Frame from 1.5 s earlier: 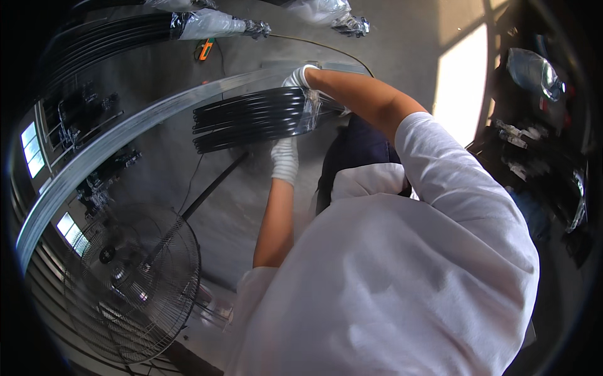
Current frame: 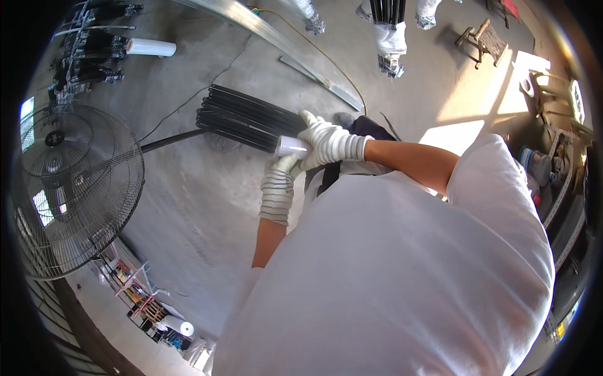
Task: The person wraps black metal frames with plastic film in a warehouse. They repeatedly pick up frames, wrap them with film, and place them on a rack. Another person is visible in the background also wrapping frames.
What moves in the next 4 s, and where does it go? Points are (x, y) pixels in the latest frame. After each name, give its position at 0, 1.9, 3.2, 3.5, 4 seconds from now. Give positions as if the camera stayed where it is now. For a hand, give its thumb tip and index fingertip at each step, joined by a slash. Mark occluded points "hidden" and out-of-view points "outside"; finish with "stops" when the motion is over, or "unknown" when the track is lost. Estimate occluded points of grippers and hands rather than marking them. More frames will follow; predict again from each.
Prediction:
bundle of black U-shaped metal frames: (259, 122) (260, 126) (261, 145) (247, 152) (254, 152)
small roll of plastic film: (293, 147) hidden (264, 106) hidden hidden
left hand: (290, 154)/(288, 143) (273, 141)/(281, 137) (243, 122)/(242, 117) (239, 129)/(238, 125) (224, 123)/(194, 146)
right hand: (305, 167)/(303, 140) (241, 148)/(230, 109) (269, 123)/(274, 98) (276, 139)/(279, 132) (272, 134)/(276, 135)

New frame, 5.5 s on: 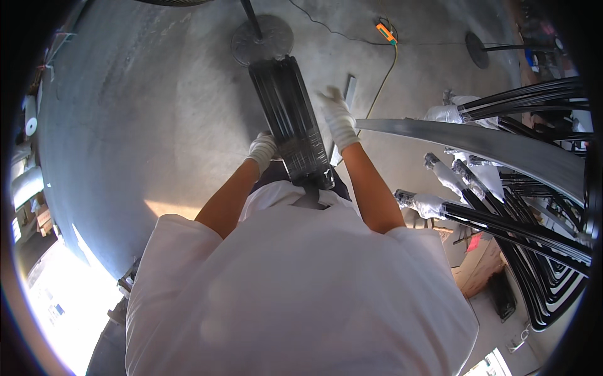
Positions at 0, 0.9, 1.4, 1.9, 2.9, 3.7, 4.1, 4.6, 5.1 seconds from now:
bundle of black U-shaped metal frames: (289, 120) (286, 125) (291, 130) (306, 120) (313, 109) (289, 116) (297, 116) (284, 113) (284, 118)
small roll of plastic film: hidden (262, 135) (303, 96) hidden hidden (279, 82) (311, 61) (283, 68) (255, 77)
left hand: (286, 139)/(286, 142) (250, 107)/(258, 104) (282, 74)/(293, 63) (303, 70)/(305, 65) (289, 95)/(301, 98) (272, 84)/(280, 77) (304, 65)/(308, 64) (269, 79)/(275, 78) (263, 96)/(273, 99)
right hand: (302, 99)/(319, 92) (251, 98)/(262, 79) (293, 119)/(307, 100) (319, 106)/(319, 94) (275, 114)/(306, 73) (264, 102)/(293, 79) (298, 81)/(320, 66) (293, 82)/(289, 82) (301, 85)/(306, 89)

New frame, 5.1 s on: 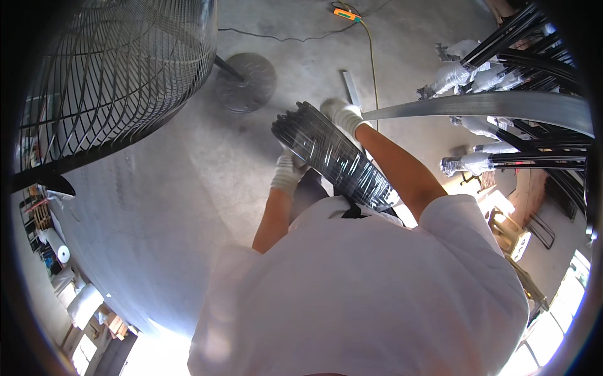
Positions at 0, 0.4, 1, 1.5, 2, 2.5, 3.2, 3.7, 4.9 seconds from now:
bundle of black U-shaped metal frames: (334, 158) (334, 158) (336, 155) (337, 162) (339, 171) (339, 171) (359, 157) (362, 166) (362, 166)
small roll of plastic film: (283, 136) (268, 153) (320, 101) (305, 144) (292, 181) (264, 189) (270, 145) hidden (286, 191)
left hand: (292, 142)/(301, 140) (251, 150)/(262, 136) (299, 98)/(302, 111) (306, 148)/(299, 130) (277, 166)/(285, 161) (250, 173)/(261, 175) (304, 138)/(309, 136) (284, 172)/(289, 174) (262, 187)/(277, 183)
right hand: (319, 114)/(323, 115) (243, 149)/(247, 143) (293, 99)/(300, 102) (308, 122)/(308, 119) (288, 120)/(295, 124) (246, 177)/(263, 172) (248, 154)/(266, 148) (311, 166)/(316, 176) (263, 183)/(270, 185)

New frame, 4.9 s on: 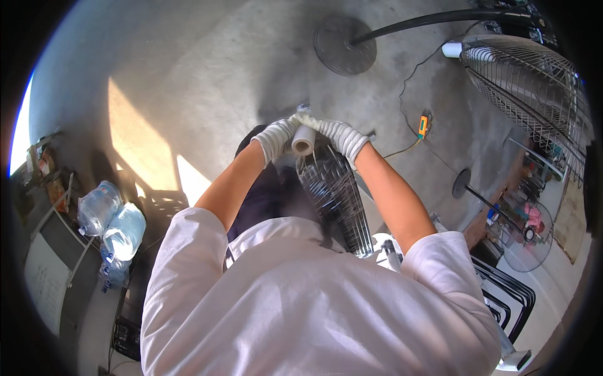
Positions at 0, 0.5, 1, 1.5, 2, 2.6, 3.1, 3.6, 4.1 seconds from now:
bundle of black U-shaped metal frames: (334, 197) (339, 202) (332, 197) (323, 188) (308, 193) (339, 200) (360, 176) (396, 199) (387, 204)
small roll of plastic film: (303, 138) (339, 138) (357, 149) (359, 167) (357, 167) (377, 237) (403, 231) (389, 254) (372, 252)
left hand: (302, 109)/(306, 123) (338, 179)/(323, 140) (338, 178)/(336, 143) (359, 167)/(358, 160) (330, 161)/(317, 158) (382, 155)/(376, 149) (334, 109)/(340, 129) (433, 165)/(432, 165) (429, 173)/(425, 174)
right hand: (308, 110)/(301, 116) (324, 126)/(326, 128) (348, 129)/(345, 132) (364, 148)/(356, 146) (368, 148)/(355, 146) (368, 241)/(370, 223) (401, 226)/(404, 211) (399, 248)/(396, 243) (385, 253)/(380, 243)

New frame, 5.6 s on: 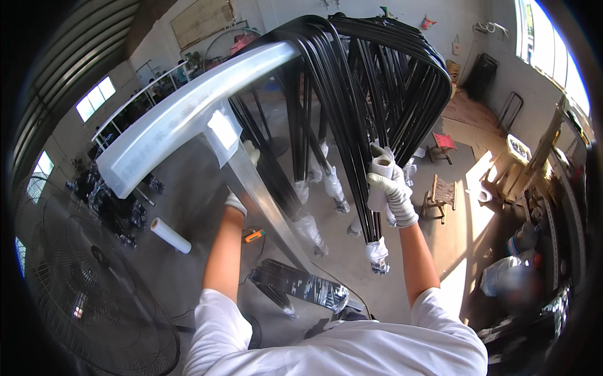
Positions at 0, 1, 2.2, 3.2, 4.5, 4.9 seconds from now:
small roll of plastic film: (379, 184) (373, 189) hidden outside (361, 325) (362, 324)
bundle of black U-shaped metal frames: (306, 61) (281, 60) (349, 98) outside (307, 319) (307, 324)
right hand: (370, 179)/(374, 151) (373, 198)/(357, 182) unknown

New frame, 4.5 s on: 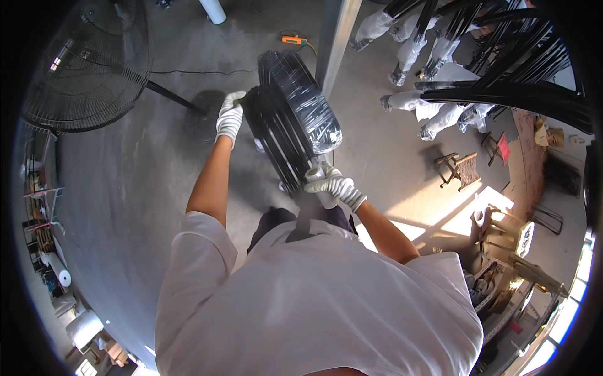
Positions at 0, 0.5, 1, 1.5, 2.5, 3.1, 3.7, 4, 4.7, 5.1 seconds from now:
small roll of plastic film: (321, 187) (325, 186) (298, 230) (297, 249) (326, 207) (331, 215) (333, 216) (337, 203) (320, 161) hidden
bundle of black U-shaped metal frames: (280, 136) (276, 141) (287, 152) stops
left hand: (239, 104)/(241, 97) (272, 157)/(267, 146) (300, 248)/(289, 214) (283, 243)/(280, 241) (310, 192)/(312, 190) (291, 180)/(291, 181) (291, 217)/(289, 214) (282, 210)/(280, 208) (289, 182)/(283, 176) (287, 177)/(283, 167)
right hand: (305, 190)/(310, 166) (308, 184)/(315, 167) (329, 235)/(300, 212) (302, 269)/(290, 234) (324, 214)/(319, 186) (335, 203)/(325, 196) (332, 211)/(322, 202) (334, 203)/(331, 190) (310, 166)/(307, 154) (306, 156)/(300, 154)

